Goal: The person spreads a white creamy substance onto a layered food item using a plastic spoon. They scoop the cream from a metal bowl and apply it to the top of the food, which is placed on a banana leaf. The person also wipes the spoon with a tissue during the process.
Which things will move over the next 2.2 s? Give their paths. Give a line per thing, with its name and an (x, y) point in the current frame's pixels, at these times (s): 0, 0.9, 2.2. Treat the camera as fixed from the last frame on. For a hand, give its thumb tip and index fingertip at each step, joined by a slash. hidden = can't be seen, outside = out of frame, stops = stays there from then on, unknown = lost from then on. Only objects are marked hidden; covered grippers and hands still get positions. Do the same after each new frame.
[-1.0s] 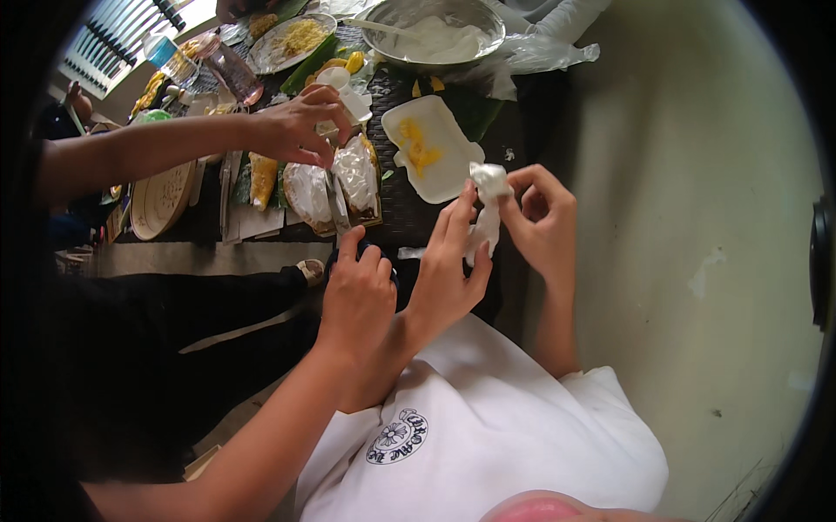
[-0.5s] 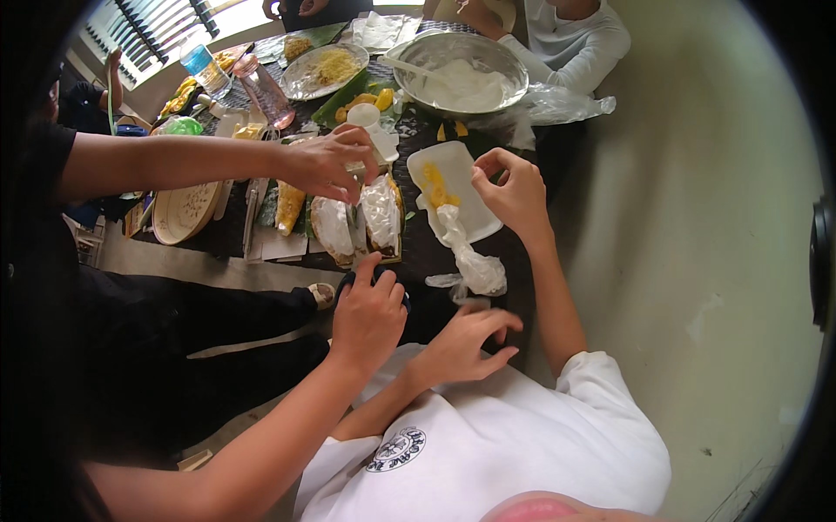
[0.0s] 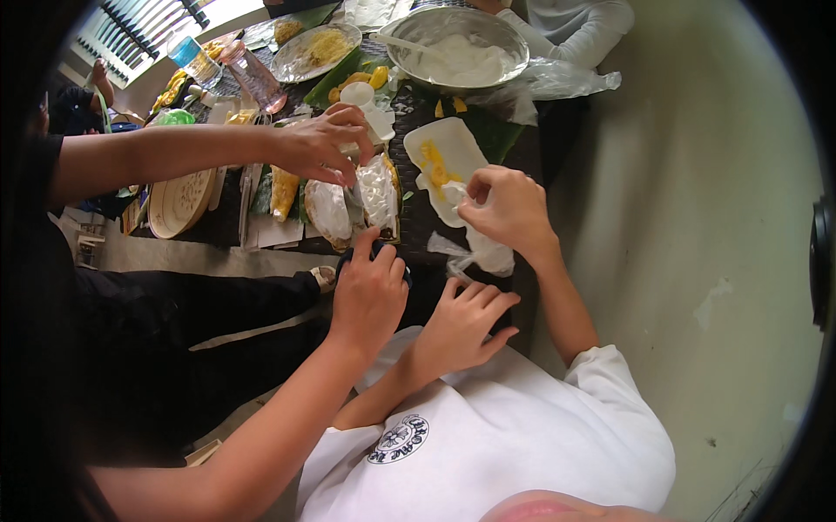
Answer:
white plastic bag of cream: (483, 244) (468, 194) (468, 194)
left hand: (399, 285)/(394, 280) (378, 257)/(381, 254) (411, 326)/(425, 306)
right hand: (468, 205)/(476, 196) (520, 174)/(515, 177) (534, 189)/(528, 192)

